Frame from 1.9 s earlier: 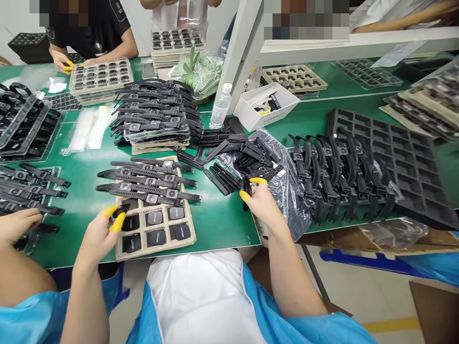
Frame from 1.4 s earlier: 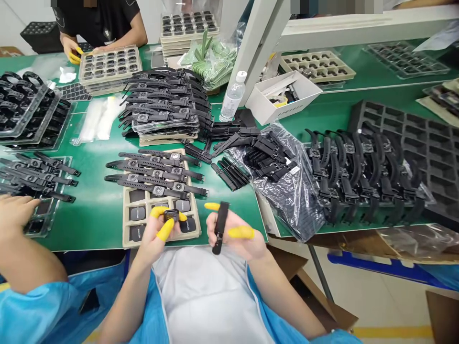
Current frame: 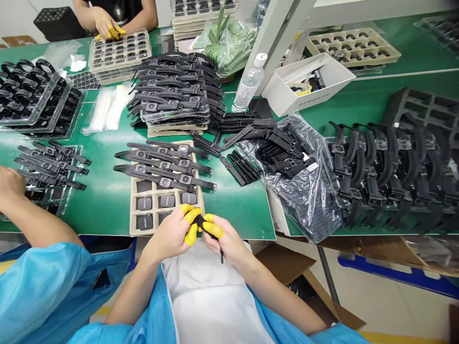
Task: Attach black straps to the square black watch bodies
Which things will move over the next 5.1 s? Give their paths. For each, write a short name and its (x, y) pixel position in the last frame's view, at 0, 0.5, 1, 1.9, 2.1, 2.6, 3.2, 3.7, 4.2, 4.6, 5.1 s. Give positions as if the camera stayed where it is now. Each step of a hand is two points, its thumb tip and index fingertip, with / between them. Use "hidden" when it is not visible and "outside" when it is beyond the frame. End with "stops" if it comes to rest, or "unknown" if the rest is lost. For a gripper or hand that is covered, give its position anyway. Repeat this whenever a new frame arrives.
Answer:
square black watch body: (197, 221) (185, 223) (195, 218) (196, 226) (197, 227) (144, 198) (138, 185) (142, 185) stops
square black watch body: (189, 198) (189, 198) (189, 198) (189, 198) (189, 198) (189, 198) (189, 198) (188, 196) (187, 200) (196, 223) (198, 225)
pair of black watch straps: (213, 238) (201, 225) (195, 231) (201, 231) (203, 231) (161, 201) (148, 187) (153, 187) stops
pair of black watch straps: hidden hidden hidden hidden hidden hidden (254, 176) (251, 179) (258, 211) (207, 244) (212, 242)
left hand: (194, 228)/(206, 211) (192, 229)/(191, 220) (187, 221)/(194, 209) (193, 234)/(205, 219) (190, 233)/(202, 215) (140, 200)/(150, 198) (134, 179)/(134, 178) (187, 204)/(186, 206) (186, 206)/(189, 204) (190, 228)/(205, 215) (195, 232)/(209, 216)
right hand: (203, 221)/(203, 230) (203, 225)/(201, 232) (198, 228)/(201, 231) (196, 229)/(198, 231) (197, 230)/(199, 230) (236, 190)/(235, 185) (255, 180)/(256, 174) (251, 180)/(250, 180) (263, 190)/(255, 196) (200, 233)/(197, 237) (205, 227)/(202, 233)

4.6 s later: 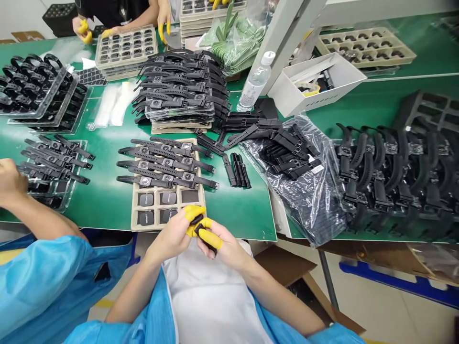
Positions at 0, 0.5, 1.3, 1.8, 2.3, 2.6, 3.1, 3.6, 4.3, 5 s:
square black watch body: (196, 221) (199, 222) (199, 225) (194, 225) (156, 206) (197, 225) (197, 225) (198, 227) (196, 227) (189, 195)
pair of black watch straps: (207, 242) (212, 240) (213, 241) (213, 236) (181, 229) (199, 241) (200, 243) (198, 237) (200, 235) (201, 198)
left hand: (190, 226)/(206, 212) (195, 229)/(210, 214) (196, 232)/(206, 222) (198, 232)/(203, 217) (168, 207)/(166, 199) (189, 227)/(206, 214) (189, 228)/(207, 215) (190, 227)/(209, 214) (195, 235)/(207, 216) (167, 186)/(170, 184)
right hand: (200, 230)/(197, 234) (206, 224)/(203, 230) (206, 224)/(205, 233) (207, 226)/(204, 231) (200, 227)/(204, 229) (196, 230)/(200, 237) (199, 230)/(202, 237) (203, 226)/(205, 233) (200, 226)/(201, 233) (217, 198)/(215, 197)

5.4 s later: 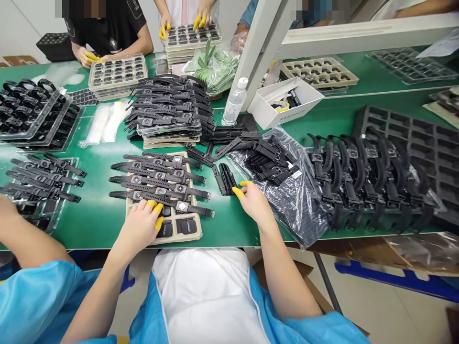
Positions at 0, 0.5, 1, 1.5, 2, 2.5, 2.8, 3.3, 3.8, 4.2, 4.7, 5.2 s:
square black watch body: (163, 209) (162, 211) (184, 236) (187, 237) (186, 237) (127, 223) (185, 235) (186, 237) (179, 241) (159, 213) (162, 209) (162, 209)
square black watch body: (140, 214) (140, 214) (140, 214) (140, 214) (140, 214) (140, 214) (140, 214) (140, 214) (140, 214) (140, 214) (140, 214) (130, 215)
pair of black watch straps: (235, 183) (268, 193) (195, 255) (200, 253) (202, 252) (162, 237) (188, 246) (192, 246) (192, 244) (172, 216) (176, 213) (176, 213)
pair of black watch straps: hidden (228, 180) (228, 180) (228, 180) (228, 180) (228, 180) (228, 180) (228, 180) (228, 180) (228, 180) (230, 182) (252, 188)
left hand: (159, 217)/(161, 210) (158, 214)/(159, 210) (179, 243)/(194, 228) (183, 241)/(193, 225) (186, 243)/(193, 225) (138, 221)/(135, 217) (179, 239)/(191, 224) (184, 245)/(194, 226) (172, 247)/(186, 229) (140, 213)/(148, 210) (134, 223)/(136, 221) (135, 222)/(135, 217)
right hand: (236, 189)/(239, 191) (266, 187)/(266, 185) (188, 245)/(190, 252) (194, 239)/(194, 247) (195, 237)/(194, 244) (187, 245)/(191, 248) (186, 245)/(189, 250) (189, 238)/(192, 243) (184, 251)/(187, 249) (187, 223)/(186, 222) (233, 188)/(237, 188) (247, 187)/(250, 185)

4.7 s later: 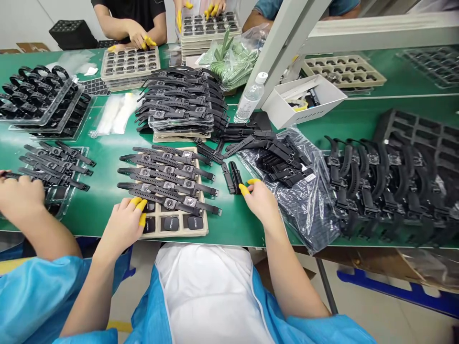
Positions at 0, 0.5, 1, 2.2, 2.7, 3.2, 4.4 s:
square black watch body: (148, 206) (139, 206) (195, 227) (194, 231) (180, 231) (192, 230) (176, 230)
pair of black watch straps: (240, 180) (267, 187) (207, 246) (209, 246) (195, 236) (194, 245) (191, 236)
left hand: (141, 214)/(142, 213) (143, 213)/(142, 209) (188, 232)/(203, 219) (190, 239)/(201, 223) (179, 231)/(179, 224) (185, 235)/(199, 220) (165, 235)/(179, 219)
right hand: (242, 187)/(246, 187) (260, 186)/(263, 184) (197, 234)/(198, 241) (197, 231)/(201, 240) (194, 236)/(195, 247) (192, 238)/(196, 243) (189, 243)/(192, 243)

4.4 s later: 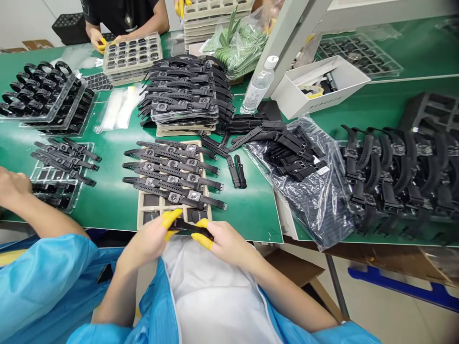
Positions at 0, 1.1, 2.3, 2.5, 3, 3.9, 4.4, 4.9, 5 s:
square black watch body: (179, 224) (151, 199) stops
square black watch body: hidden (199, 216) (197, 223) (198, 223) (198, 223) (196, 227) (196, 227) (158, 208) (150, 204)
pair of black watch straps: (195, 229) (165, 203) stops
pair of black watch straps: (240, 171) (241, 174) (211, 239) (212, 240) (213, 241) (214, 240) (214, 241) (185, 223) (181, 227)
left hand: (169, 228)/(183, 213) (198, 223)/(199, 221) (192, 227)/(206, 215) (193, 228)/(204, 213) (195, 231)/(205, 216) (193, 234)/(206, 217) (193, 232)/(206, 219) (163, 212)/(164, 206) (162, 207)/(161, 200)
right hand: (193, 236)/(196, 237) (242, 183)/(246, 185) (203, 231)/(203, 237) (205, 227)/(203, 233) (201, 227)/(203, 233) (203, 228)/(204, 234) (201, 229)/(202, 237) (201, 235)/(205, 244) (204, 231)/(210, 235)

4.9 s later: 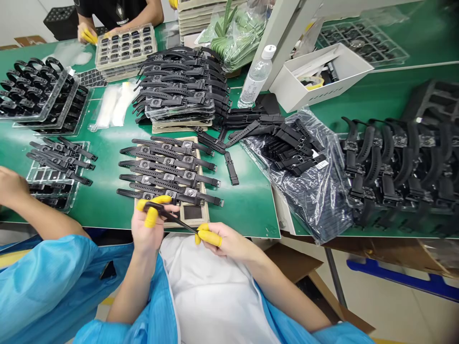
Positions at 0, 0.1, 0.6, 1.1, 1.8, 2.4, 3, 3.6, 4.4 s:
square black watch body: (152, 206) (144, 203) (194, 223) (195, 222) (196, 226) (181, 223) (194, 214) stops
square black watch body: (167, 215) (167, 215) (167, 215) (167, 215) (167, 215) (167, 215) (167, 215) (173, 214) (193, 222)
pair of black watch straps: (179, 222) (175, 226) (194, 238) (195, 238) (201, 232) (196, 227) (209, 218) (209, 218) hidden
pair of black watch straps: (232, 169) (232, 169) (232, 169) (232, 169) (232, 169) (232, 169) (232, 169) (242, 175) (206, 240)
left hand: (157, 211)/(159, 205) (157, 206)/(156, 199) (186, 228)/(200, 212) (187, 227)/(203, 211) (194, 230)/(206, 215) (168, 222)/(180, 212) (169, 211)/(169, 211) (170, 216)/(168, 221) (188, 227)/(203, 213)
right hand: (196, 233)/(201, 241) (200, 229)/(206, 232) (197, 226)/(201, 231) (197, 227)/(201, 232) (198, 224)/(201, 228) (204, 232)/(205, 234) (228, 199)/(230, 200) (247, 181)/(251, 180) (199, 230)/(198, 236)

